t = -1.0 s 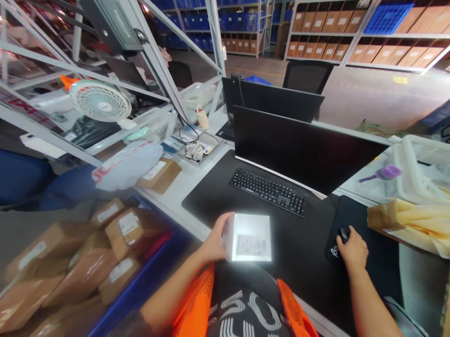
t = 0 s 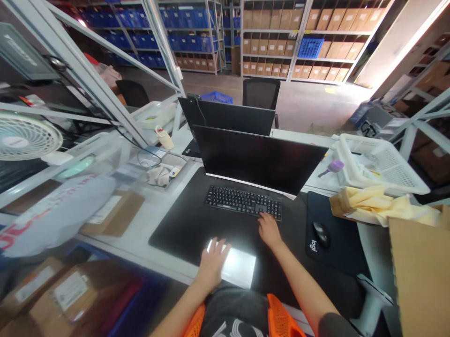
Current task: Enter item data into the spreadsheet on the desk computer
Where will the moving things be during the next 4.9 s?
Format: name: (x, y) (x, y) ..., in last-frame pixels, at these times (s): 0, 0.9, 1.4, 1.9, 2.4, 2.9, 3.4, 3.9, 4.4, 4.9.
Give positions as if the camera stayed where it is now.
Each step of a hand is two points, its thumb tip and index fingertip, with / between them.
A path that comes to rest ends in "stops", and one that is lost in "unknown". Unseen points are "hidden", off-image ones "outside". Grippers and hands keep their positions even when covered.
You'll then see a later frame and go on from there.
silver product box: (233, 265) (234, 266) (236, 266) (235, 264) (234, 265) (235, 266) (236, 266) (233, 264) (196, 234) (169, 224)
left hand: (214, 273)/(229, 245) (219, 275)/(229, 245) (219, 274)/(229, 244) (213, 269)/(229, 243) (217, 272)/(230, 244) (217, 276)/(230, 245) (220, 277)/(230, 245) (221, 272)/(227, 244) (196, 249)/(180, 233) (179, 230)/(157, 230)
right hand: (263, 226)/(258, 221) (263, 224)/(260, 214) (274, 226)/(275, 218) (325, 233)/(331, 229) (316, 235)/(323, 228) (314, 236)/(317, 227) stops

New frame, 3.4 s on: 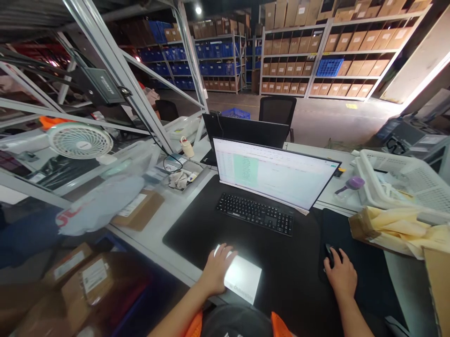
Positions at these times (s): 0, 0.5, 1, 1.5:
silver product box: (240, 276) (238, 273) (205, 237) (182, 223)
left hand: (224, 284)/(236, 253) (225, 279)/(233, 252) (203, 252)/(191, 234) (191, 230)/(171, 228)

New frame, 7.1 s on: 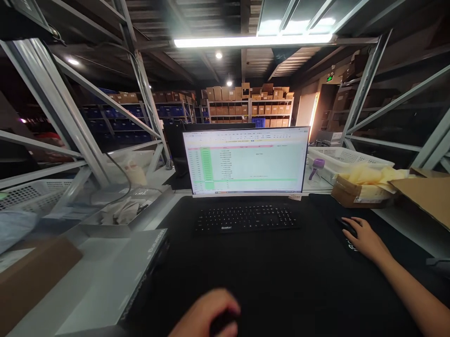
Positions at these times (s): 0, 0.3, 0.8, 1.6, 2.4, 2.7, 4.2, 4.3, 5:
black computer mouse: (349, 227) (346, 226) (348, 228) (340, 225) stops
left hand: (232, 324)/(238, 306) (234, 238)/(234, 231) (219, 231)/(216, 220) (223, 220)/(220, 213) (222, 226)/(220, 219) (222, 225)/(220, 219) (219, 227)/(220, 223) (219, 228)/(220, 223) (201, 227)/(209, 227)
right hand: (344, 229)/(342, 220) (344, 229)/(341, 220) (344, 229)/(344, 219) (292, 224)/(287, 214) (249, 216)/(250, 213) (246, 218)/(248, 209) (241, 230)/(236, 225) (241, 230)/(236, 225) (242, 227)/(240, 221)

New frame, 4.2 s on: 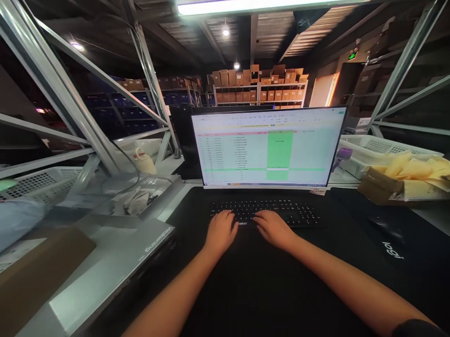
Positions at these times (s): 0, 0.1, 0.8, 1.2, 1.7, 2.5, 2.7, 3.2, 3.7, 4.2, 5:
left hand: (235, 222)/(236, 216) (234, 222)/(235, 217) (215, 220)/(224, 221) (213, 220)/(222, 222) (228, 220)/(234, 214) (228, 219)/(227, 211) (228, 219)/(224, 209) (231, 219)/(228, 211) (232, 220)/(231, 213) (232, 221)/(233, 216) (218, 220)/(226, 216)
right hand: (259, 226)/(252, 219) (259, 225)/(252, 219) (259, 223)/(256, 215) (260, 223)/(256, 216) (259, 223)/(256, 215) (241, 221)/(238, 213) (239, 219)/(239, 214) (244, 218)/(246, 209) (239, 222)/(242, 208) (246, 219)/(242, 215) (252, 217)/(246, 214)

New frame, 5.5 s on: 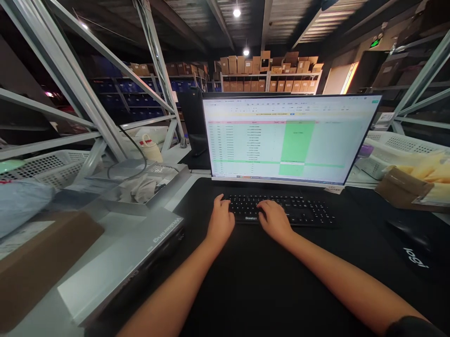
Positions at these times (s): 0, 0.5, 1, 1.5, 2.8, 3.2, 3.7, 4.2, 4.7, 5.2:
left hand: (227, 212)/(231, 202) (233, 214)/(235, 204) (238, 213)/(239, 205) (242, 215)/(244, 208) (242, 215)/(244, 209) (242, 215)/(244, 208) (242, 215)/(243, 208) (242, 215)/(243, 208) (239, 215)/(244, 208) (222, 211)/(231, 213)
right hand: (262, 213)/(257, 207) (259, 211)/(255, 205) (256, 210)/(257, 193) (258, 214)/(255, 201) (254, 214)/(253, 205) stops

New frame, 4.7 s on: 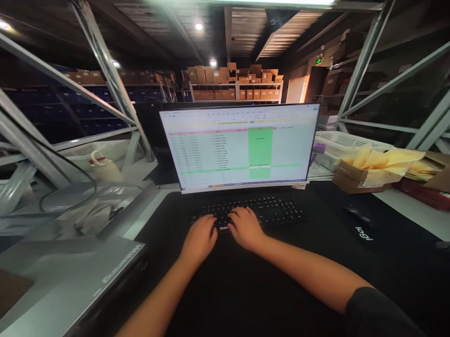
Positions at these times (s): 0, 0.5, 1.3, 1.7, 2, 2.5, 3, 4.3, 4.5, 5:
left hand: (213, 227)/(218, 219) (194, 227)/(205, 227) (216, 227)/(218, 219) stops
right hand: (230, 224)/(228, 217) (231, 224)/(229, 217) (228, 223)/(224, 217) (229, 224)/(225, 210) (227, 225)/(225, 217) (228, 226)/(225, 220) (231, 225)/(225, 220) (249, 207)/(250, 202) (249, 206)/(250, 202) (295, 200)/(290, 201)

